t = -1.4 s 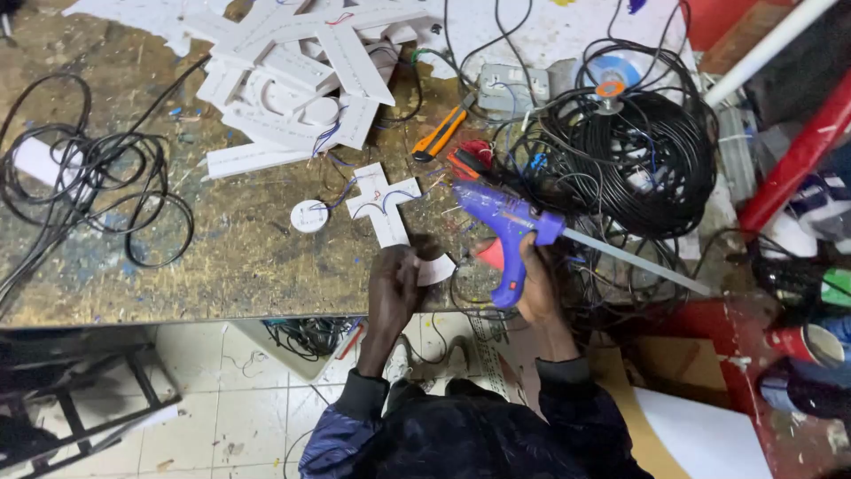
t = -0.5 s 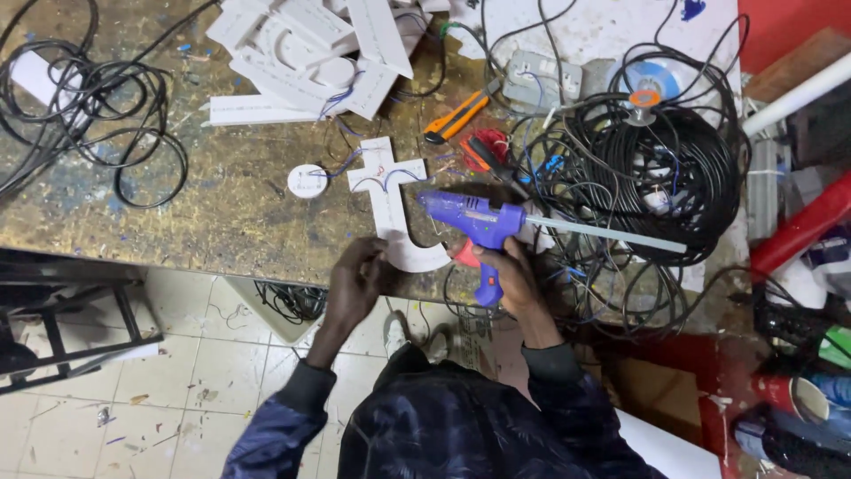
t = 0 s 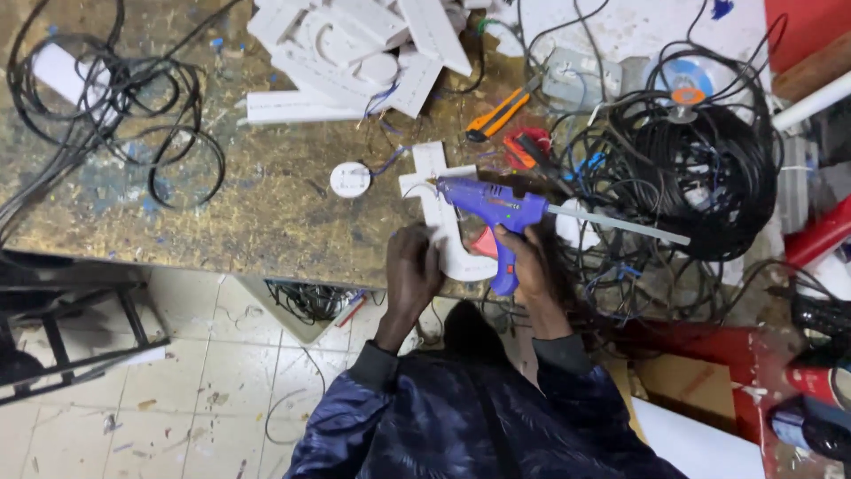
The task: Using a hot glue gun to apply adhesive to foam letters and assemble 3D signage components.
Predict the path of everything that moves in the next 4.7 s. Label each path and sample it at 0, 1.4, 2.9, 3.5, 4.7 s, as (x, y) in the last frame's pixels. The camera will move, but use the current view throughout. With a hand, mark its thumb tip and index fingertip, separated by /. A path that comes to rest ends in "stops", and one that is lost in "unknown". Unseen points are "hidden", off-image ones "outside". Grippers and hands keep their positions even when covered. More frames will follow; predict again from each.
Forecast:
purple hot glue gun: (500, 212) (517, 215) (477, 220) (476, 220) (473, 214)
white foam letter t: (440, 220) (439, 224) (426, 214) (426, 214) (421, 210)
left hand: (437, 244)/(434, 238) (413, 200)/(418, 172) (387, 219)/(384, 220) (387, 219)/(382, 219) (387, 213)/(368, 213)
right hand: (495, 227)/(500, 219) (503, 230)/(514, 242) (464, 235)/(467, 254) (466, 235)/(468, 251) (461, 230)/(463, 247)

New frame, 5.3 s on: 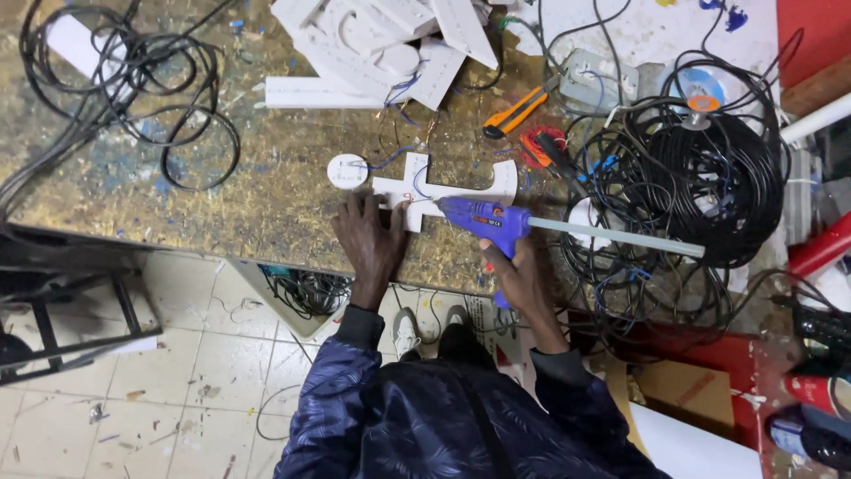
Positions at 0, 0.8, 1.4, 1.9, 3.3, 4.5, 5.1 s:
purple hot glue gun: (493, 224) (479, 213) (481, 210) (480, 204) (473, 195) stops
left hand: (408, 204)/(385, 204) (404, 204)/(385, 202) (407, 215)/(403, 212) (418, 224)/(414, 218) (419, 231)/(422, 218) (420, 225)/(420, 217) (389, 216)/(378, 213)
right hand: (481, 239)/(480, 257) (467, 229)/(472, 224) (462, 226)/(468, 241) (465, 219)/(473, 242) (466, 212)/(474, 225) (463, 215)/(470, 223) (463, 216)/(464, 214)

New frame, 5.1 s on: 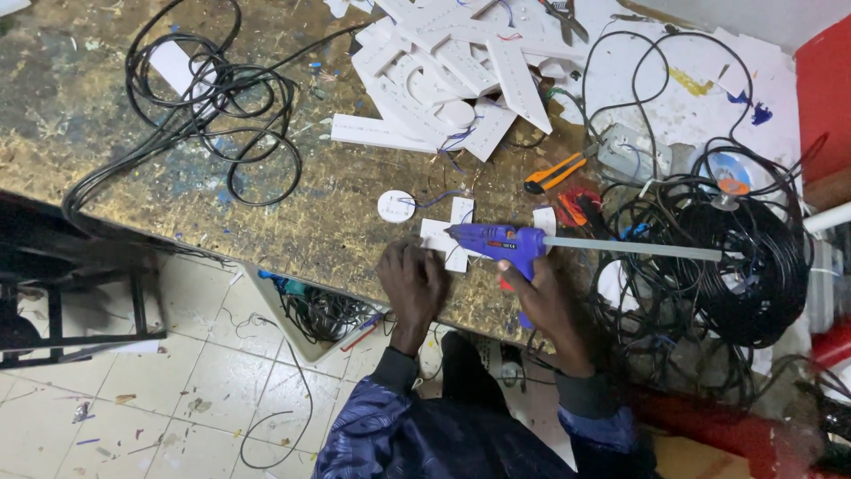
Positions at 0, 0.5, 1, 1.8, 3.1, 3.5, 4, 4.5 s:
purple hot glue gun: (509, 245) (500, 251) (496, 258) (492, 262) (536, 235) (536, 228) (532, 226) (527, 223)
white foam letter t: (475, 239) (481, 244) (483, 239) (482, 242) (492, 248) stops
left hand: (429, 253)/(419, 250) (435, 262)/(422, 246) (440, 270)/(423, 234) (438, 272)/(426, 235) (434, 270)/(421, 236) (483, 252)/(466, 229) (488, 253)/(469, 229) (490, 256)/(470, 229)
right hand: (504, 263)/(502, 261) (491, 265)/(494, 274) (487, 275)/(489, 281) (482, 283)/(489, 281) (526, 244)/(522, 250) (520, 241)/(513, 265) (519, 241)/(516, 262) (509, 237)/(510, 263)

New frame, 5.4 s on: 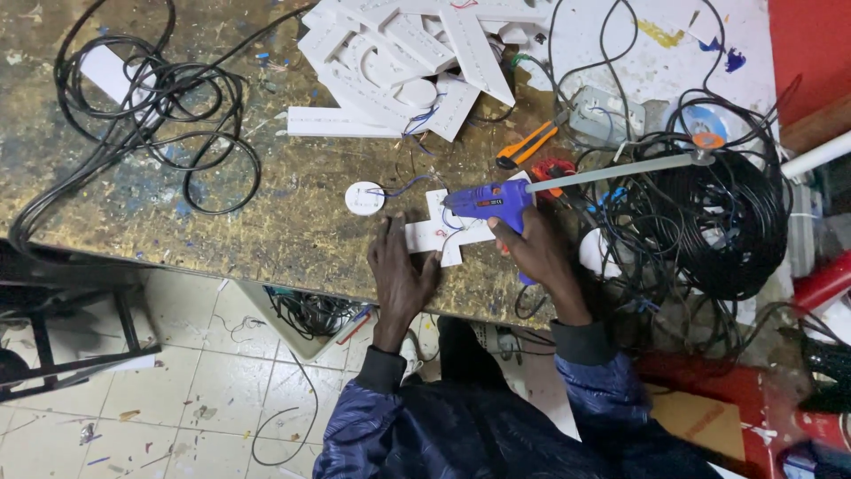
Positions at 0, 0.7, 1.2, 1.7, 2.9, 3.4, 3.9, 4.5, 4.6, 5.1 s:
purple hot glue gun: (497, 204) (506, 202) (521, 235) (512, 255) (509, 258) (508, 255) (529, 245) (536, 244) (534, 244) (541, 241)
white foam letter t: (468, 230) (470, 229) (469, 219) (471, 219) (470, 219) (471, 219) (469, 216) stops
left hand: (438, 259)/(402, 216) (432, 260)/(402, 217) (421, 242)/(397, 210) (449, 275)/(433, 256) (414, 246)/(422, 253) (413, 246)/(422, 252) (413, 246)/(424, 250) (396, 239)/(412, 242) (396, 237)/(412, 238) (416, 239)/(426, 236)
right hand: (488, 224)/(496, 248) (488, 217)/(492, 229) (518, 247)/(526, 256) (500, 272)/(506, 293) (498, 275)/(507, 292) (493, 273)/(503, 297) (513, 262)/(521, 272) (523, 259)/(528, 266) (519, 258)/(526, 264) (527, 253)/(530, 258)

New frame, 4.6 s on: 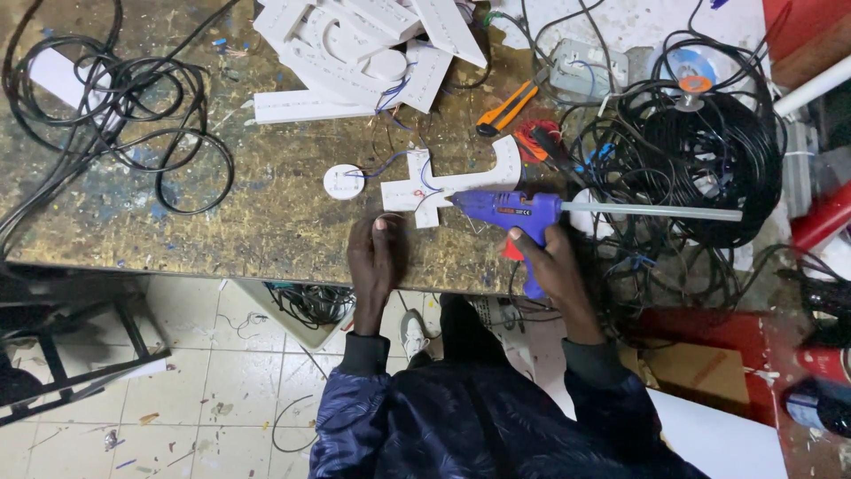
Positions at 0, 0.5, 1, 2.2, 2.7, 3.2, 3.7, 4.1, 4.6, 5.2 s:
purple hot glue gun: (521, 213) (529, 209) (531, 212) (532, 199) (534, 203) (534, 200) (551, 203) (548, 205) (547, 207) (556, 212)
white foam letter t: (452, 186) (450, 186) (442, 186) (441, 189) (441, 189) (442, 188) (442, 189) (434, 194) (425, 196) (438, 191)
left hand: (378, 220)/(396, 220) (400, 220)/(411, 215) (367, 212)/(387, 210) (366, 215)/(386, 216) (365, 218)/(384, 219) (369, 220)/(385, 218) (373, 219)/(384, 216) (349, 221)/(371, 225) (336, 235)/(355, 243) (433, 203)/(437, 182)
right hand: (507, 228)/(515, 234) (514, 223)/(519, 227) (518, 225)/(521, 224) (517, 214)/(517, 228) (520, 219)/(520, 235) (518, 214)/(515, 232) (540, 215)/(544, 217) (535, 219)/(536, 220) (534, 223)/(535, 222) (541, 223)/(531, 236)

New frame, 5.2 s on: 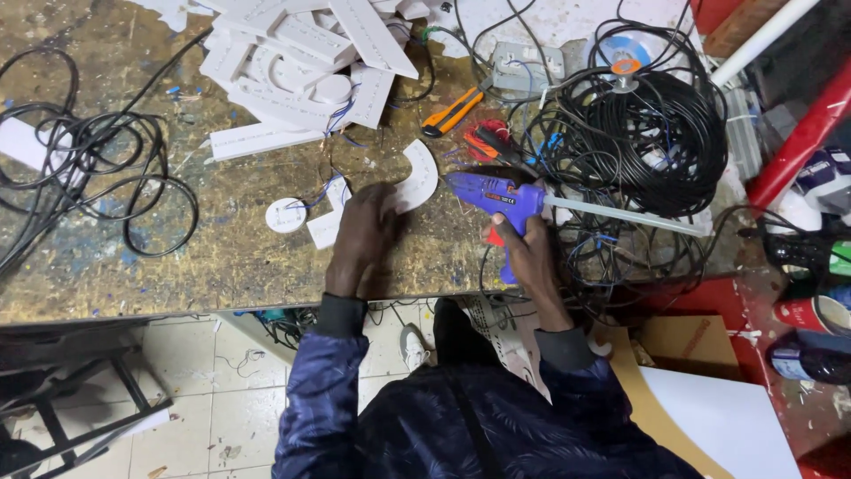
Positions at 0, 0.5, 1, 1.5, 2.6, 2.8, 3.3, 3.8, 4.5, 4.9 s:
purple hot glue gun: (507, 201) (508, 194) (494, 198) (487, 202) (483, 206) (483, 204) (480, 203) (476, 205) stops
white foam letter t: (398, 198) (394, 199) (382, 215) (382, 215) (382, 215) (380, 211) (381, 214) (403, 233) stops
white foam disc with wires: (286, 214) (286, 214) (286, 214) (286, 214) (271, 194) (271, 192) (277, 186) (301, 221) (314, 187) (311, 185)
left hand: (393, 210)/(395, 189) (397, 223)/(406, 170) (327, 230)/(320, 230) (332, 254)/(323, 248) (312, 203)/(321, 194) (315, 194)/(325, 179) (311, 189)/(318, 186) (327, 246)/(324, 234) (330, 243)/(329, 211) (325, 219)/(340, 207)
right hand: (494, 213)/(488, 228) (492, 209)/(486, 220) (482, 213)/(477, 218) (476, 218)/(474, 222) (471, 221)/(467, 227) (473, 221)/(469, 226) (471, 219)/(468, 223) (470, 221)/(465, 226) (469, 230)/(469, 232) (463, 227)/(460, 232)

